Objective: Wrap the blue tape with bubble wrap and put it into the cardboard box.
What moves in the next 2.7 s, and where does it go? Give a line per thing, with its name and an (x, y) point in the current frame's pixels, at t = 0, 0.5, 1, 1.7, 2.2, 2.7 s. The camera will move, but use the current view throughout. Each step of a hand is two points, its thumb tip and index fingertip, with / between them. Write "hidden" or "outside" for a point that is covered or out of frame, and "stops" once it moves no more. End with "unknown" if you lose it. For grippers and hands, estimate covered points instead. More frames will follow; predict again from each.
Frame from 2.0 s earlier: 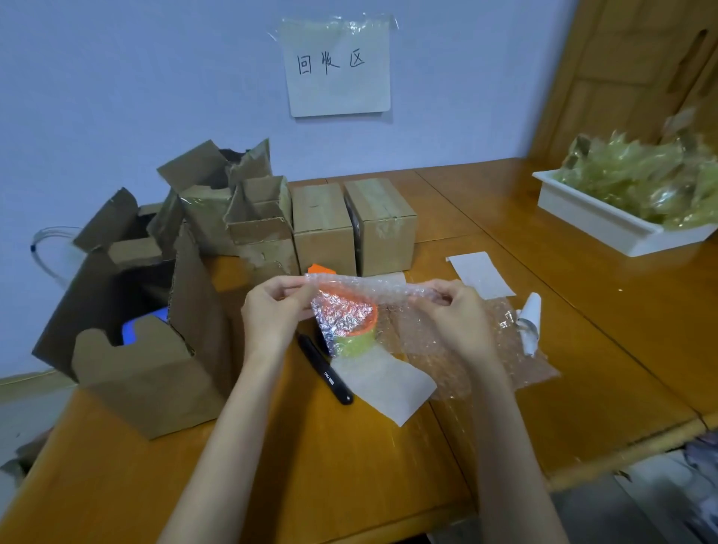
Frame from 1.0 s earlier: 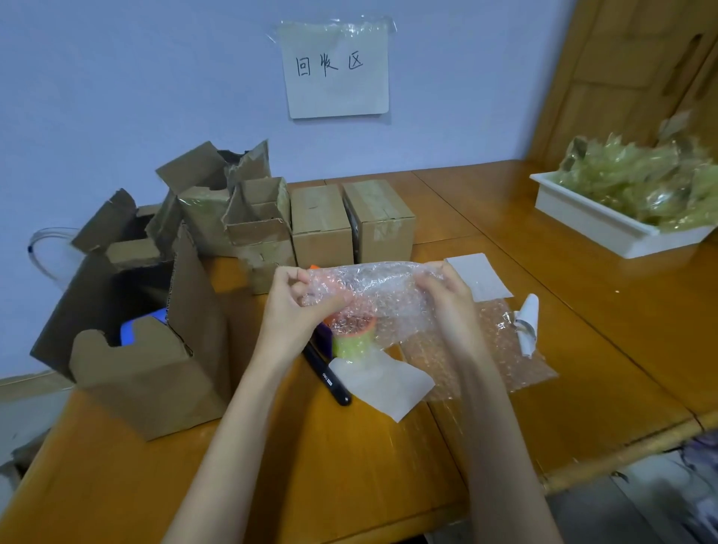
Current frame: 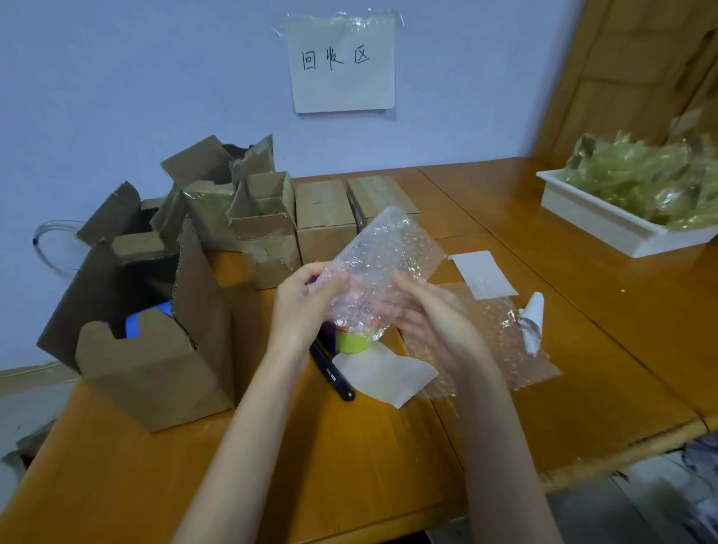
clear bubble wrap sheet: (376, 269) (375, 289) (373, 319) (341, 281) (111, 221) (146, 277)
left hand: (347, 275)/(347, 266) (349, 292)/(346, 262) (363, 301)/(352, 292) (339, 286)/(312, 228) (70, 234)/(62, 209) (136, 270)/(117, 259)
right hand: (390, 280)/(386, 279) (388, 290)/(381, 276) (382, 279)/(382, 300) (351, 291)/(350, 276) (127, 212)/(104, 200) (153, 244)/(140, 241)

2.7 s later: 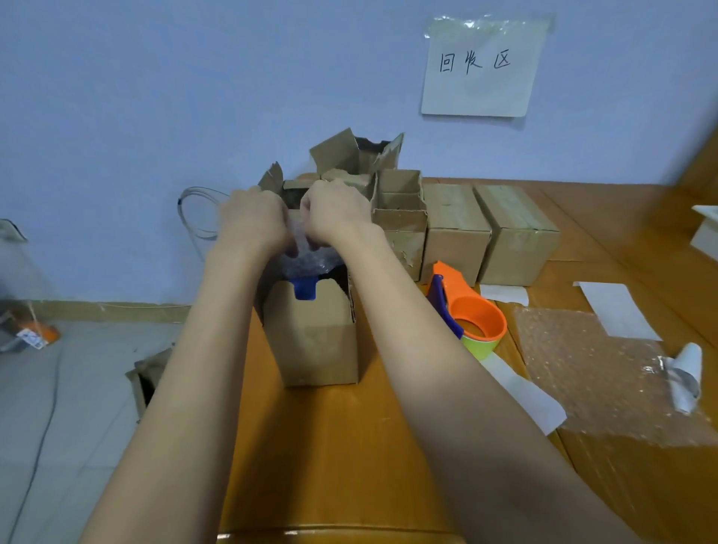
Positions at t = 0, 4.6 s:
left hand: (297, 242)/(283, 229) (320, 218)/(312, 195)
right hand: (317, 222)/(306, 217) (341, 233)/(334, 235)

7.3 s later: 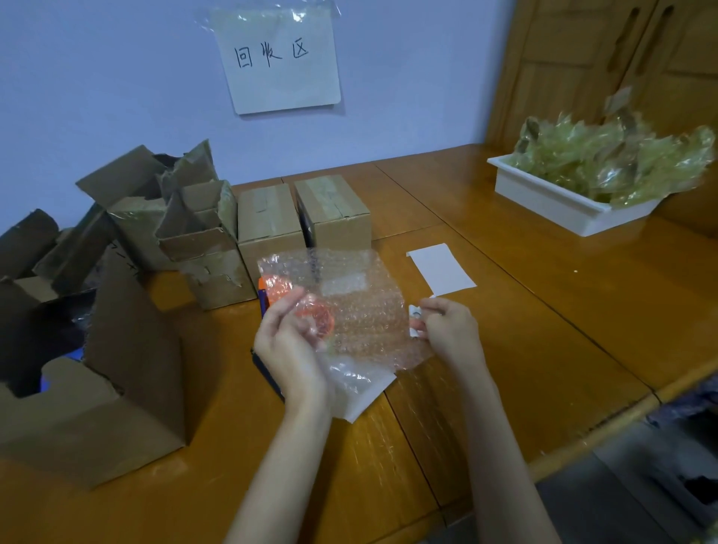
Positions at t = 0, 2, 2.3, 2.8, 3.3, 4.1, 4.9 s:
clear bubble wrap sheet: (342, 312) (302, 300) (302, 314) (292, 331) (329, 332) (319, 285) (296, 347)
left hand: (301, 330)/(303, 291) (250, 288)/(256, 269) (271, 292)/(276, 274) (270, 316)/(272, 294) (278, 334)/(270, 285) (304, 284)/(302, 271) (289, 307)/(293, 299)
right hand: (427, 315)/(421, 302) (411, 307)/(397, 288) (369, 280)/(369, 277) (334, 330)/(331, 314) (375, 329)/(369, 282) (329, 301)/(329, 287) (352, 281)/(329, 314)

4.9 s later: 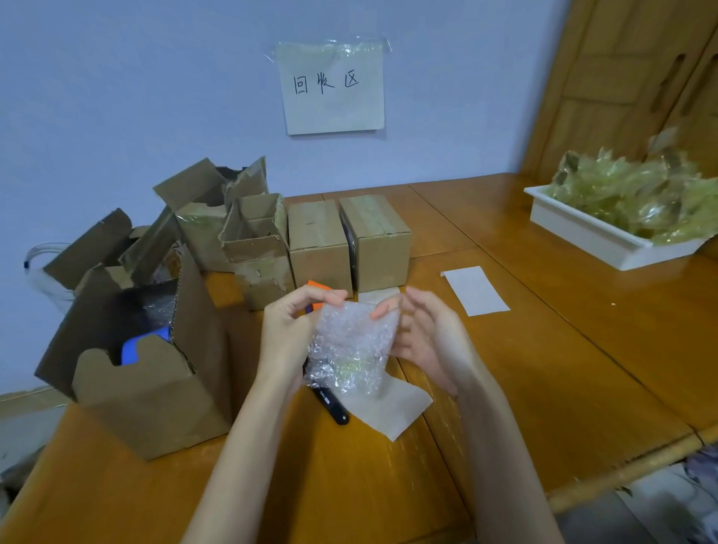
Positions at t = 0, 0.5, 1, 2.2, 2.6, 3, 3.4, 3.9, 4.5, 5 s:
clear bubble wrap sheet: (157, 307) (157, 307) (157, 307) (157, 307) (157, 307) (157, 307) (157, 307) (157, 307) (177, 326) hidden
clear bubble wrap sheet: (351, 345) (362, 326) (354, 326) (123, 313) (115, 329) (139, 345) hidden hidden hidden hidden
cardboard box with notched flaps: (141, 365) (141, 365) (141, 365) (141, 365) (141, 365) (141, 365) (141, 365) (133, 376) (180, 381) (174, 389)
left hand: (337, 311)/(342, 304) (357, 311)/(354, 299) (337, 319)/(316, 291) (130, 371)/(138, 373) (89, 331)/(97, 312) (144, 345)/(124, 337) (157, 348)/(118, 340) (88, 294)/(65, 273) (134, 318)/(67, 294) (78, 340)/(97, 339)
right hand: (398, 292)/(376, 321) (366, 326)/(382, 281) (363, 331)/(367, 309) (174, 292)/(154, 300) (158, 353)/(171, 342) (140, 366)/(151, 338) (161, 348)/(172, 336) (138, 267)/(152, 253) (214, 356)/(237, 277) (235, 345)/(208, 315)

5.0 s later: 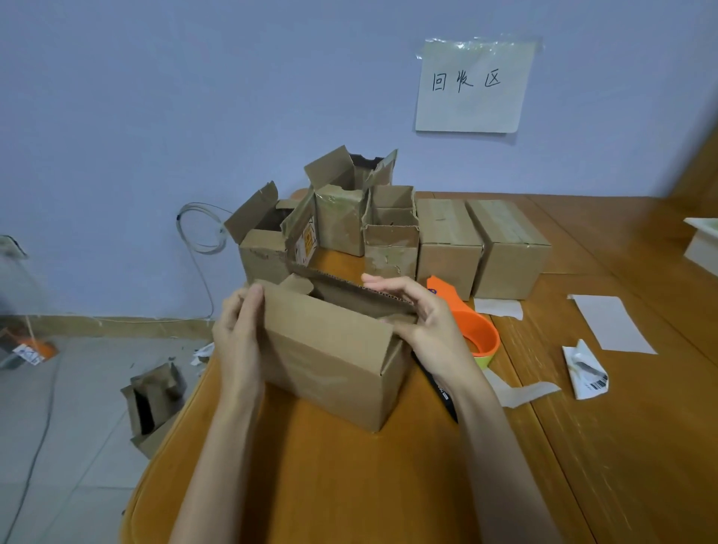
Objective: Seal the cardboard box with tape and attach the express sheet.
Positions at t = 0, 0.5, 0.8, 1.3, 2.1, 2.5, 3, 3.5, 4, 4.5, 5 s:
cardboard box with notched flaps: (331, 348) (336, 351) (342, 346) (347, 341) (338, 340) stops
orange and blue tape dispenser: (466, 325) (466, 325) (455, 322) (477, 305) (484, 339) (516, 284) (416, 237) (397, 258) (464, 266) (460, 272) (435, 289)
left hand: (259, 287)/(270, 290) (268, 299)/(303, 288) (271, 299)/(298, 287) (293, 299)/(305, 292) (454, 258)/(477, 264) (429, 185)/(442, 186) (341, 195)/(369, 224) (304, 256)/(322, 261) (279, 278)/(266, 269) (310, 326)/(278, 267) (317, 326)/(259, 292)
right hand: (381, 322)/(366, 289) (366, 322)/(361, 319) (428, 334)/(452, 330) (496, 295)/(500, 297) (467, 324)/(493, 337) (547, 270)/(556, 280) (449, 217)/(446, 213) (419, 227)/(409, 238) (484, 228)/(484, 235) (472, 243)/(477, 244) (440, 248)/(441, 257)

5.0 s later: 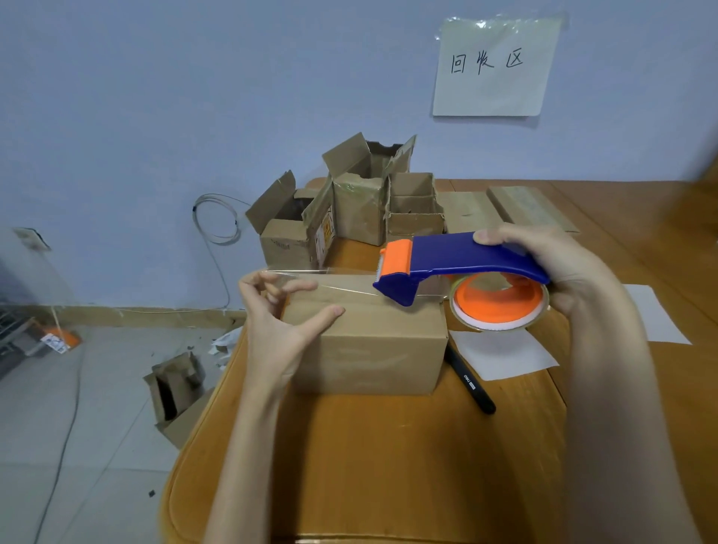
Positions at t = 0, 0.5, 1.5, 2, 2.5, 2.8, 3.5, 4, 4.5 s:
orange and blue tape dispenser: (466, 277) (459, 281) (456, 284) (453, 286) (465, 292) (522, 298) (540, 313) (523, 300) (527, 292)
left hand: (346, 315)/(285, 282) (309, 274)/(284, 279) (292, 316)/(276, 307) (362, 270)/(356, 274) (361, 275)/(353, 275) (364, 274)/(356, 277) (404, 294)/(353, 283) (407, 293)/(353, 278) (400, 279)/(362, 253)
right hand: (471, 235)/(472, 245) (451, 241)/(453, 250) (450, 241)/(453, 249) (436, 245)/(462, 256) (451, 262)/(475, 258) (526, 270)/(538, 265) (529, 301)/(549, 284) (496, 273)/(541, 250) (504, 281)/(545, 268)

